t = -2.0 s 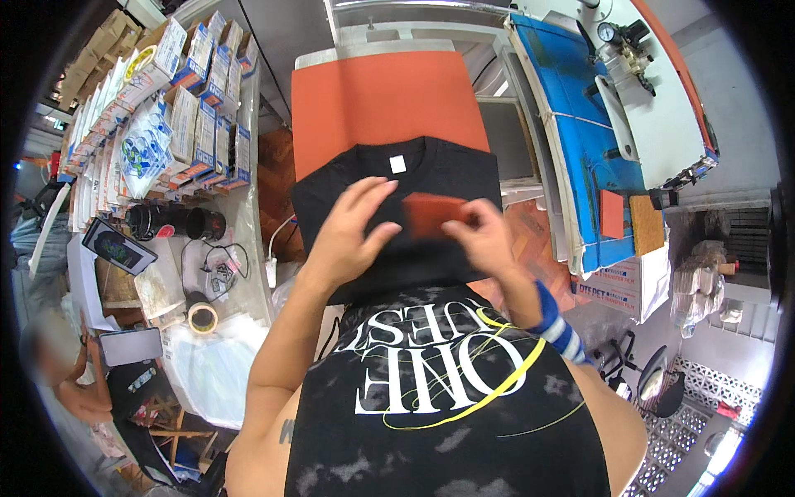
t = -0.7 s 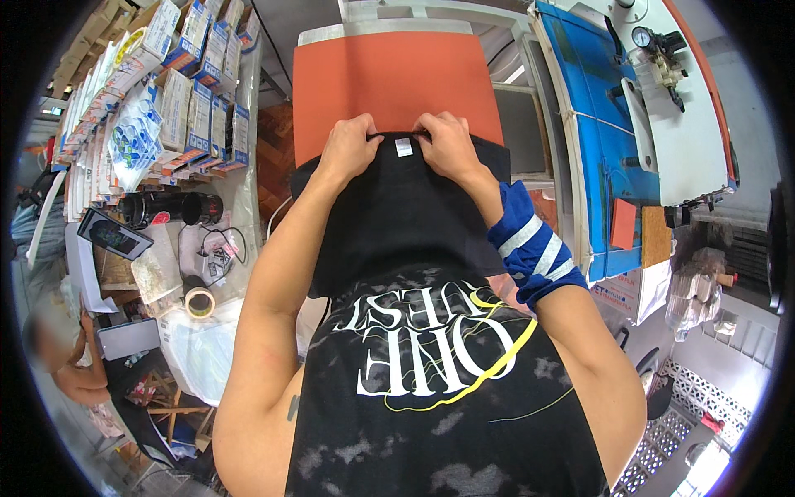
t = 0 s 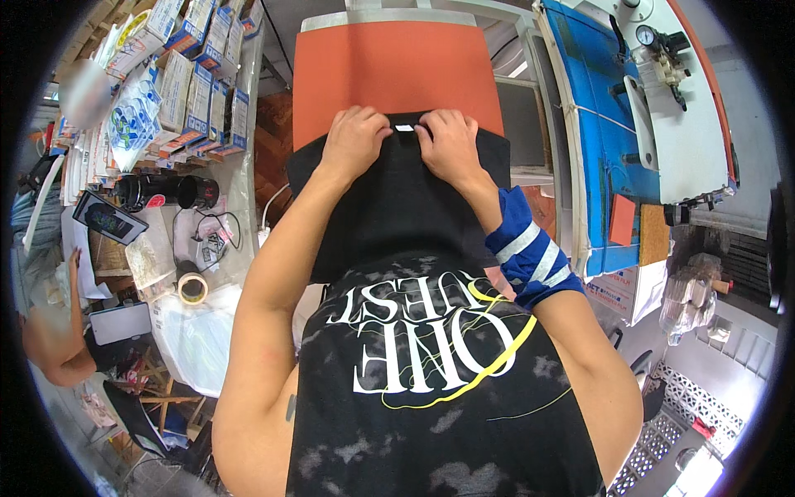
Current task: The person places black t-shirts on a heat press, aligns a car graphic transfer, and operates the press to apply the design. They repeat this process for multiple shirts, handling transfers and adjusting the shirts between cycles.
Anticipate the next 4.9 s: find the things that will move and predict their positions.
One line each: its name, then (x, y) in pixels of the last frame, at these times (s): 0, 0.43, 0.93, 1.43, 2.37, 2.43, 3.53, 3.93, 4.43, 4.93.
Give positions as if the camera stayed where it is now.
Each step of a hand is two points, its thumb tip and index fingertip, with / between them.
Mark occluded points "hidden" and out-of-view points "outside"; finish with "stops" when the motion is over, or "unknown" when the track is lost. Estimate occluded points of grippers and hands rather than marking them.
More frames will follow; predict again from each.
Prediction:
black t-shirt: (400, 199) (398, 203) (380, 193) (393, 198) (391, 196) (391, 195) (394, 196) (396, 197) (394, 198) (399, 192)
left hand: (387, 138)/(381, 124) (386, 163)/(378, 142) (43, 201)/(47, 195) (75, 153)/(79, 164) (77, 145)/(81, 165) (74, 146)/(80, 165) (70, 169)/(76, 167) (67, 171)/(72, 166) (62, 177)/(60, 171) (70, 182)/(72, 179)
right hand: (421, 128)/(426, 123) (408, 156)/(410, 146) (409, 143)/(415, 126) (423, 152)/(428, 134) stops

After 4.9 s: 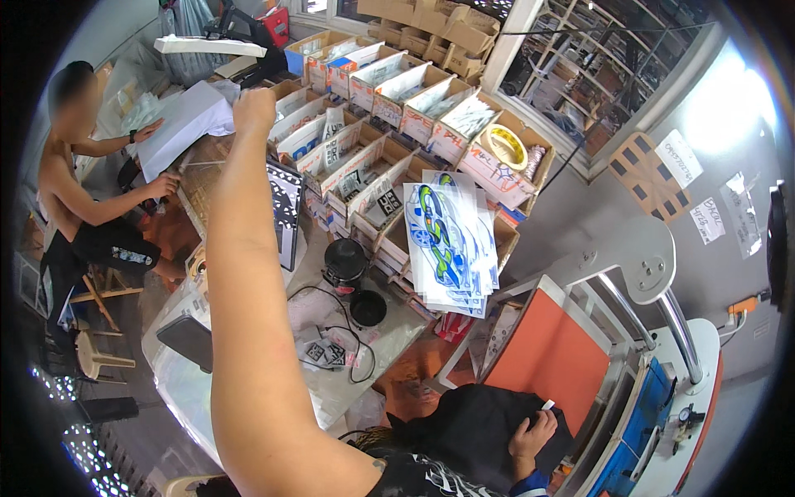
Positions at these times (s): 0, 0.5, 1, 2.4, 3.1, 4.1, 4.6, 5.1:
black t-shirt: (488, 430) (485, 434) (486, 430) (511, 442) (494, 440) (486, 435) (479, 433) (475, 431)
small DG neck label transfer: hidden hidden (272, 93) (494, 457) (529, 415) stops
left hand: (268, 105)/(270, 105) (277, 105)/(283, 100) (270, 89)/(268, 88) (496, 457)/(507, 442) (506, 426)/(510, 418) (517, 422)/(527, 416) (510, 428)/(521, 418) (510, 427)/(522, 419)
right hand: (526, 422)/(538, 414) (527, 425)/(539, 417) (526, 422)/(538, 413) (505, 461)/(503, 458) (531, 432)/(537, 425) (523, 436)/(531, 422) stops

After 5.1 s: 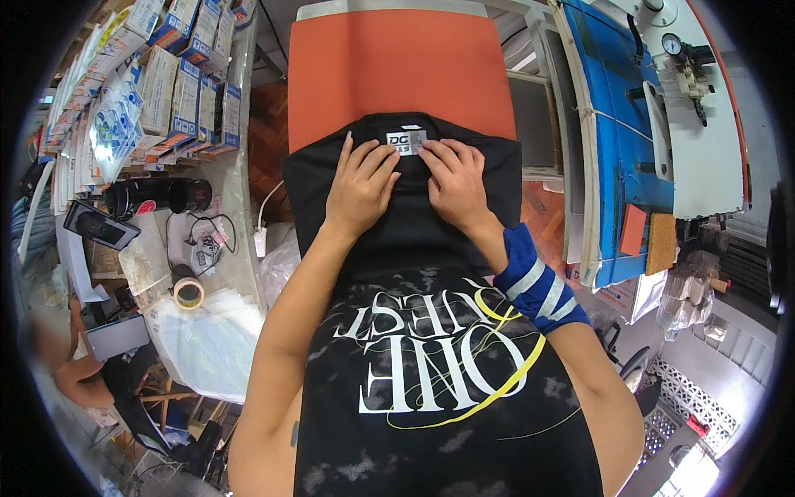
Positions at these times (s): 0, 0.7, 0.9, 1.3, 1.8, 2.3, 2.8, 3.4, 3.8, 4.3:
black t-shirt: (405, 201) (407, 204) (404, 203) (375, 235) stops
blue and white heat press swing head: (648, 134) (648, 134) (648, 134) (645, 127) (616, 121) (517, 140) (393, 152) (442, 152) (441, 148) (415, 112)
left hand: (395, 175)/(398, 156) (394, 172)/(399, 160) (383, 155)/(391, 145) (266, 260)/(267, 260) (333, 334)/(333, 335) (335, 322)/(339, 316) (361, 352)/(358, 351) (396, 339)/(396, 339) (377, 330)/(381, 332) (142, 201)/(121, 214)
right hand: (435, 176)/(423, 151) (434, 173)/(422, 155) (450, 161)/(437, 147) (683, 203)/(684, 209) (647, 190)/(653, 188) (526, 194)/(636, 161) (423, 191)/(502, 147) (414, 227)/(416, 188) (413, 236)/(421, 200) (454, 220)/(470, 218)

